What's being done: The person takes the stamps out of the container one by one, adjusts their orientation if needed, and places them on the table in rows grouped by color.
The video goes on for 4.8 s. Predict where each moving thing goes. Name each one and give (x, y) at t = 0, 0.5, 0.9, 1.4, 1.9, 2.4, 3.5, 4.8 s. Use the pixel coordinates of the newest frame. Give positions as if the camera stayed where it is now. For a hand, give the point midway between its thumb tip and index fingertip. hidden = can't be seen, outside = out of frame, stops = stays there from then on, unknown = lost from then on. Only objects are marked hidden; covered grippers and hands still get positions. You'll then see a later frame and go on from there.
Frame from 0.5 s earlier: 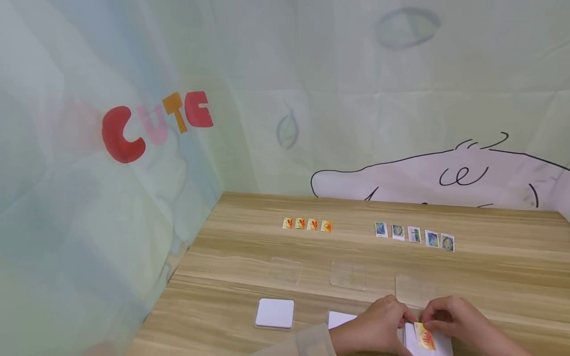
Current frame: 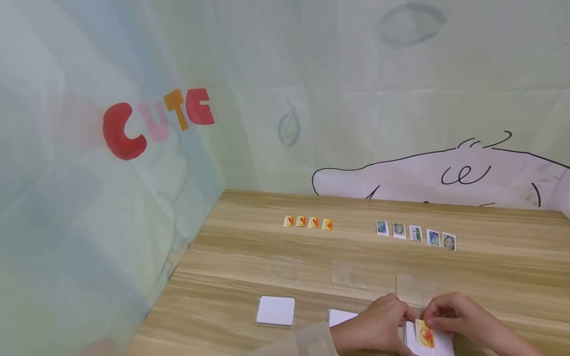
yellow and orange stamp: (425, 334) (426, 331) (427, 325) (428, 314) (422, 297) (411, 283) (399, 258) (372, 233)
right hand: (413, 319) (415, 317) (417, 312) (418, 303) (412, 285) (402, 273) (391, 250) (365, 227)

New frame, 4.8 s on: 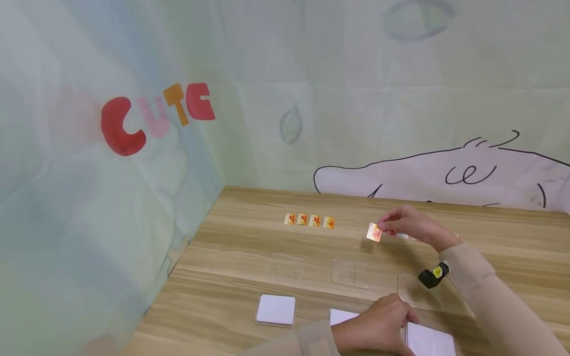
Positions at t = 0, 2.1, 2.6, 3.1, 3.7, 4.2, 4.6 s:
yellow and orange stamp: (374, 232) (350, 224) (348, 226) stops
right hand: (367, 227) (342, 218) (340, 221) (337, 221) stops

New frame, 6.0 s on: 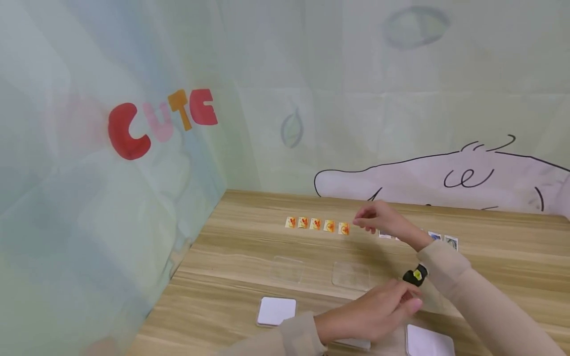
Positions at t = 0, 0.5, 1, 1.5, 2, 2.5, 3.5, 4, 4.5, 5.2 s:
left hand: (406, 297) (383, 273) (356, 257) (334, 252) (313, 249) (298, 250) (253, 245) (250, 248) stops
right hand: (343, 222) (358, 221) (374, 222) (397, 230) (425, 242) (450, 255) (473, 262) (472, 269) stops

